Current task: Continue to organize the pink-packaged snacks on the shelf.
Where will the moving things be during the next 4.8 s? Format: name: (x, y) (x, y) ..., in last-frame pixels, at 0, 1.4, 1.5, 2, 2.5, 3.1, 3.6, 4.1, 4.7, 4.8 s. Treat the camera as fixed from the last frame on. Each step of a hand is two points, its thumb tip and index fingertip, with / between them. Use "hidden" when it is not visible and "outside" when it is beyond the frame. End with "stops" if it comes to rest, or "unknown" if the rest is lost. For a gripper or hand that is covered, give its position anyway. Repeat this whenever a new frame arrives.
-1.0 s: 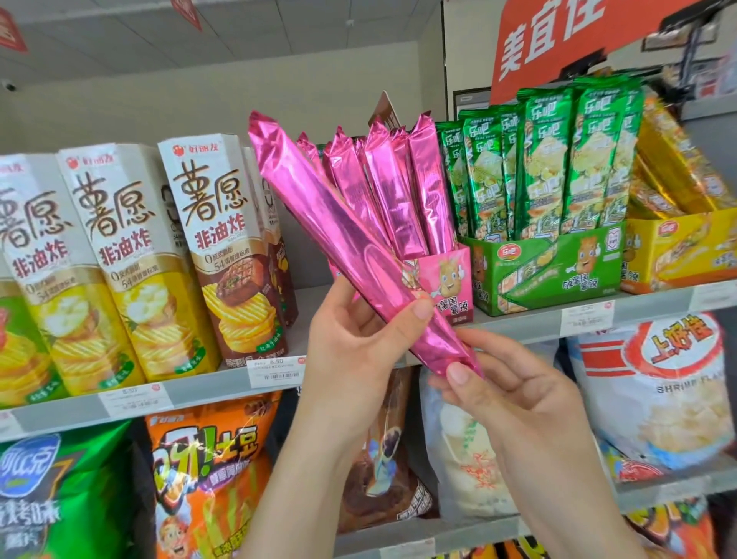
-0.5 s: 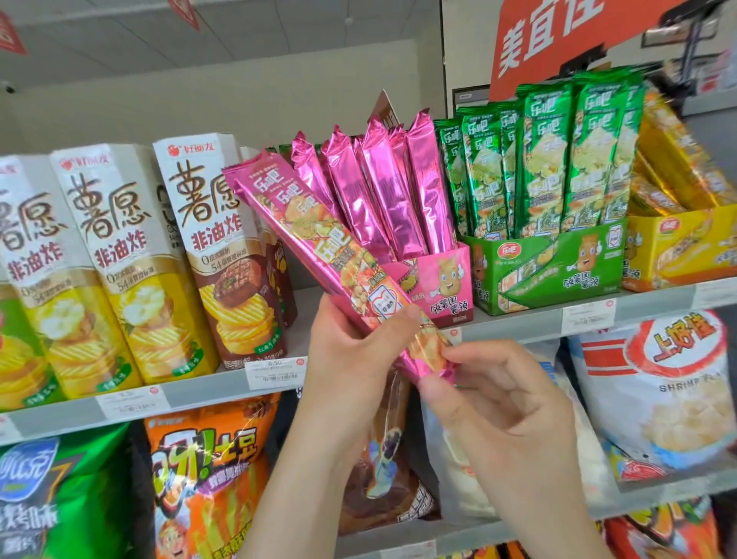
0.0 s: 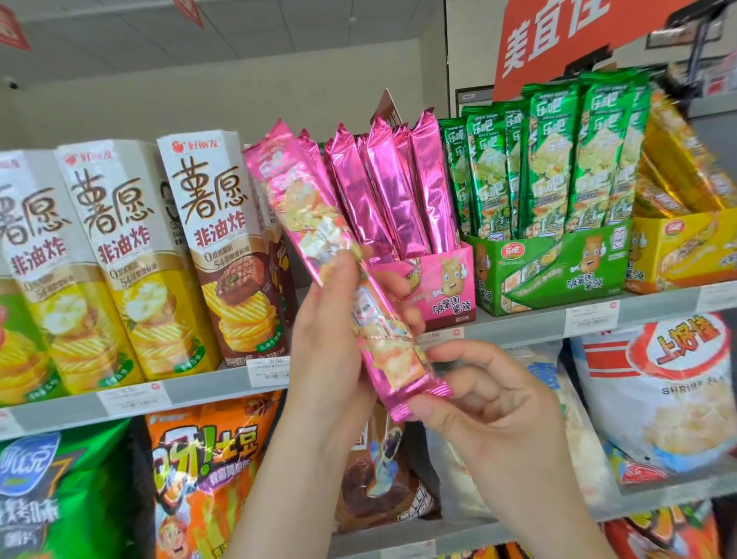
pink foil snack packet: (343, 271) (329, 141) (335, 177) (328, 192) (308, 197) (308, 197) (308, 197) hidden hidden hidden
pink cardboard snack display box: (428, 290) (408, 295) (409, 296) (406, 297) (385, 299) (388, 280) (395, 287) (406, 286) (413, 288) (413, 288)
pink foil snack packet: hidden hidden hidden hidden hidden hidden (376, 190) (376, 190) (335, 189) (335, 192)
pink foil snack packet: hidden hidden hidden hidden hidden hidden (434, 173) (453, 166) (427, 178) (440, 180)
left hand: (357, 256)/(394, 263) (355, 189)/(305, 133) (358, 218)/(310, 154) (343, 242)/(337, 186) (399, 285)/(395, 260) (371, 264)/(382, 247) (376, 280)/(351, 275) (374, 285)/(341, 284) (384, 231)/(309, 178) (385, 230)/(307, 180)
right hand: (409, 411)/(422, 350) (427, 266)/(416, 247) (427, 270)/(415, 250) (422, 281)/(415, 260) (413, 267)/(407, 238) (416, 278)/(408, 241) (394, 275)/(379, 246) (409, 209)/(472, 135) (411, 221)/(442, 154) (427, 214)/(464, 166)

